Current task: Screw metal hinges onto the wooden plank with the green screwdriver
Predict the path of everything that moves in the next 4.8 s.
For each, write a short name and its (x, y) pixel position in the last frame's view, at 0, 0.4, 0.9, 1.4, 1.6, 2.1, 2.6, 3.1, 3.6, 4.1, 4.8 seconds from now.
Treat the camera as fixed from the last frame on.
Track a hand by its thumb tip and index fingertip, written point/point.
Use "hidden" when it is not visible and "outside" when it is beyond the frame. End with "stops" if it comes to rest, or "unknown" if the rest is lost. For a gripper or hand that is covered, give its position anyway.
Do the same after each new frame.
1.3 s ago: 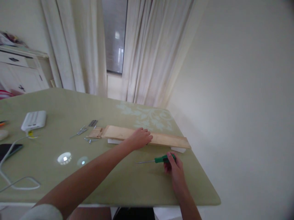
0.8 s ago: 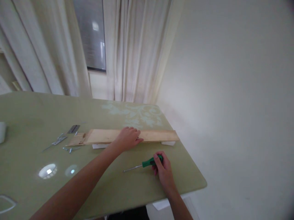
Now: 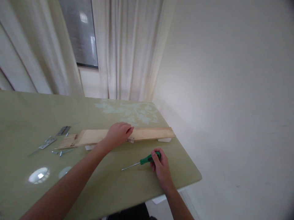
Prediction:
green-handled screwdriver: (145, 161) (147, 162) (150, 156) (156, 152) (156, 151) (158, 155) (154, 161) (161, 163) (159, 165) (160, 165) (149, 162)
small metal hinge: (131, 141) (131, 141) (131, 141) (132, 139) (122, 139) (91, 138) (48, 137) (38, 152) (33, 154) (37, 155) (52, 146)
left hand: (132, 128)/(127, 133) (58, 130)/(58, 132) (51, 143)/(49, 145) (126, 144)/(129, 139) (130, 141)/(135, 139) (94, 143)/(97, 140) (48, 137)/(50, 136) (46, 143)/(47, 144) (39, 148)/(40, 146) (41, 150)/(43, 150) (48, 154)/(55, 147)
right hand: (152, 151)/(152, 154) (154, 152)/(154, 155) (159, 156)/(159, 153) (161, 151)/(161, 148) (162, 150)/(160, 148) (160, 149)/(157, 145) (153, 153)/(150, 149) (157, 154)/(155, 153) (156, 152)/(155, 151) (156, 152)/(156, 151) (152, 154)/(149, 152)

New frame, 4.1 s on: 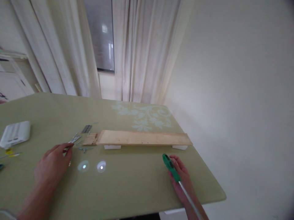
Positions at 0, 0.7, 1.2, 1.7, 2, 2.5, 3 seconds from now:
green-handled screwdriver: (175, 175) (164, 169) (163, 164) (177, 166) (179, 136) (172, 139) (127, 124)
long wooden plank with white supports: (144, 138) (144, 138) (144, 138) (144, 138) (142, 138) (138, 150) (85, 148)
small metal hinge: (67, 149) (78, 142) (78, 142) (75, 145) (75, 145) (75, 145) hidden
left hand: (71, 145)/(71, 145) (74, 149)/(79, 143) (74, 148)/(75, 143) (117, 146)/(118, 128) (116, 149)/(126, 128) (105, 168)/(116, 146) (39, 183)/(57, 152)
right hand: (172, 159)/(170, 158) (167, 161)/(163, 158) (167, 162)/(165, 158) (173, 160)/(172, 155) (182, 149)/(176, 128) (179, 150)/(171, 138) (137, 134)/(130, 125)

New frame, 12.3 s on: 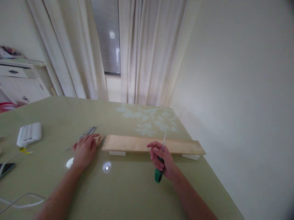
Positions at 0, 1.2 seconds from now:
left hand: (95, 140)/(98, 136) (83, 142)/(79, 144)

